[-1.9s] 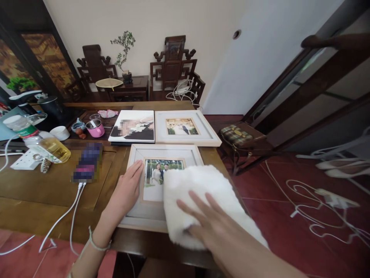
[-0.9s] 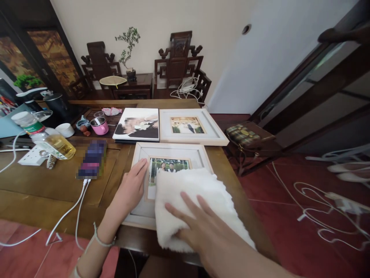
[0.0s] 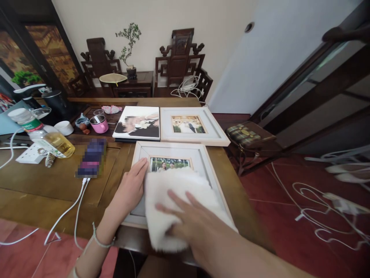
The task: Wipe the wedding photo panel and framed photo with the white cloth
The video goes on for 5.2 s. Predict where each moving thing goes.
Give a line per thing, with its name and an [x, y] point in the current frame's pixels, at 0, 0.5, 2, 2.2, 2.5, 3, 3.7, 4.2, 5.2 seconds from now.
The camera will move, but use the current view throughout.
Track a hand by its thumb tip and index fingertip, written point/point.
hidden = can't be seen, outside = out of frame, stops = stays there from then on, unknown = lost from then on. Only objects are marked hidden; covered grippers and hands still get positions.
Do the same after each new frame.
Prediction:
white fluffy cloth: [182, 208] [168, 177] [224, 167] [193, 153] [206, 155] [167, 148] [188, 180] [207, 208] [226, 186]
left hand: [141, 178]/[152, 162] [144, 171]/[143, 152] [146, 175]/[154, 165] [146, 175]/[154, 165] [146, 175]/[154, 164] [146, 175]/[155, 165] [144, 175]/[153, 164] stops
right hand: [184, 237]/[166, 236] [155, 204]/[148, 199] [232, 190]/[200, 182] [197, 169]/[174, 164] [205, 169]/[185, 164] [167, 162]/[148, 159] unknown

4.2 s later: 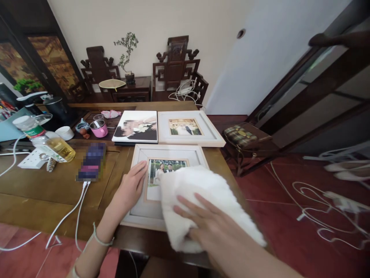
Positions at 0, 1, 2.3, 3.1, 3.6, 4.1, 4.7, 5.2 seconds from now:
white fluffy cloth: [202, 207] [219, 186] [217, 186] [201, 200] [192, 154] [194, 198] [191, 208] [185, 153]
left hand: [143, 176]/[151, 166] [143, 176]/[149, 165] [135, 179]/[149, 166] [141, 176]/[150, 166] stops
right hand: [192, 235]/[186, 241] [224, 211]/[194, 204] [222, 214]/[193, 208] [205, 223]/[185, 224] [197, 172]/[177, 170] [208, 224]/[179, 221] [196, 238]/[175, 237] [184, 171]/[167, 169]

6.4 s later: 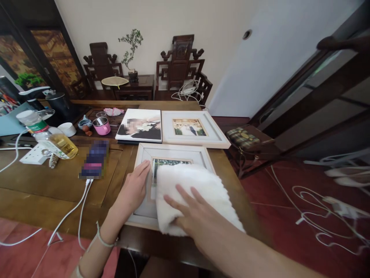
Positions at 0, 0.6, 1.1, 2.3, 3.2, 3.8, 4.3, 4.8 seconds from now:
white fluffy cloth: [192, 198] [168, 171] [207, 159] [251, 233] [218, 203] [202, 188] [203, 155] [211, 229]
left hand: [142, 179]/[152, 165] [144, 172]/[145, 154] [150, 178]/[156, 166] [140, 180]/[154, 165] stops
right hand: [195, 228]/[175, 225] [157, 193]/[150, 192] [206, 171]/[181, 165] [257, 257]/[228, 256] unknown

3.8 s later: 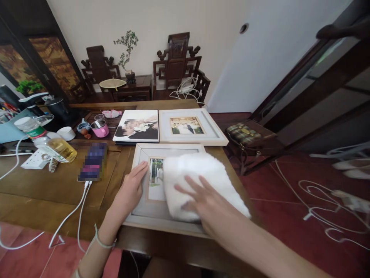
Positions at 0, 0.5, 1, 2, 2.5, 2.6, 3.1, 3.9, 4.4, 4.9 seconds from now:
white fluffy cloth: [198, 187] [198, 153] [207, 227] [188, 220] [191, 150] [185, 153] [193, 188] [209, 203] [220, 166] [220, 175]
left hand: [137, 180]/[151, 166] [136, 180]/[151, 166] [138, 180]/[150, 165] [137, 182]/[151, 165] [136, 183]/[151, 165] [136, 183]/[150, 165] [137, 183]/[151, 166] [147, 177]/[151, 164] [137, 179]/[149, 164] [136, 182]/[150, 165]
right hand: [204, 215]/[181, 210] [201, 182]/[176, 172] [206, 260]/[185, 263] [184, 247]/[175, 255] [193, 170]/[170, 164] [185, 172]/[166, 168] [208, 208]/[178, 208] [217, 233]/[192, 232] [222, 188]/[197, 184] [219, 198]/[195, 189]

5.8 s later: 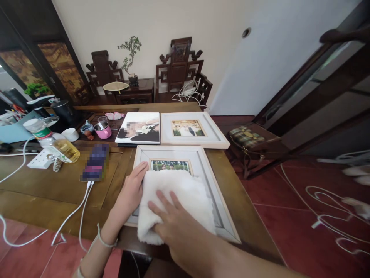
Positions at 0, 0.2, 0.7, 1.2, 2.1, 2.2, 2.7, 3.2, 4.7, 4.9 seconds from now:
white fluffy cloth: [175, 205] [209, 213] [187, 209] [229, 209] [210, 152] [215, 161] [219, 182] [235, 216] [209, 222] [198, 174]
right hand: [169, 241]/[154, 229] [198, 244]/[189, 245] [176, 248]/[168, 242] [252, 231]/[232, 237] [222, 168]/[198, 169] [228, 181]/[202, 179] [227, 203]/[196, 196] [243, 246]/[209, 239] [215, 254]/[186, 253] [200, 196]/[175, 189]

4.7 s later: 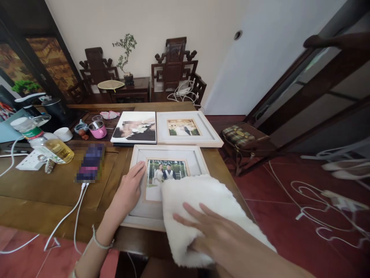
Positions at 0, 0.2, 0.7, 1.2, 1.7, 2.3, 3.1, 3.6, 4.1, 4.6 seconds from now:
white fluffy cloth: [205, 219] [193, 172] [187, 208] [173, 153] [178, 201] [147, 151] [226, 206] [176, 201] [211, 184] [197, 149]
left hand: [134, 183]/[149, 166] [134, 183]/[149, 166] [135, 182]/[149, 165] [139, 175]/[145, 161] [141, 174]/[144, 161] [140, 179]/[151, 171] [135, 181]/[149, 167] stops
right hand: [211, 251]/[183, 251] [196, 194]/[171, 188] [183, 243]/[166, 237] [165, 173]/[153, 167] [166, 236]/[159, 232] [158, 163]/[137, 165] [217, 234]/[207, 234] [174, 226]/[163, 228] [212, 213]/[192, 207] [195, 168]/[176, 159]

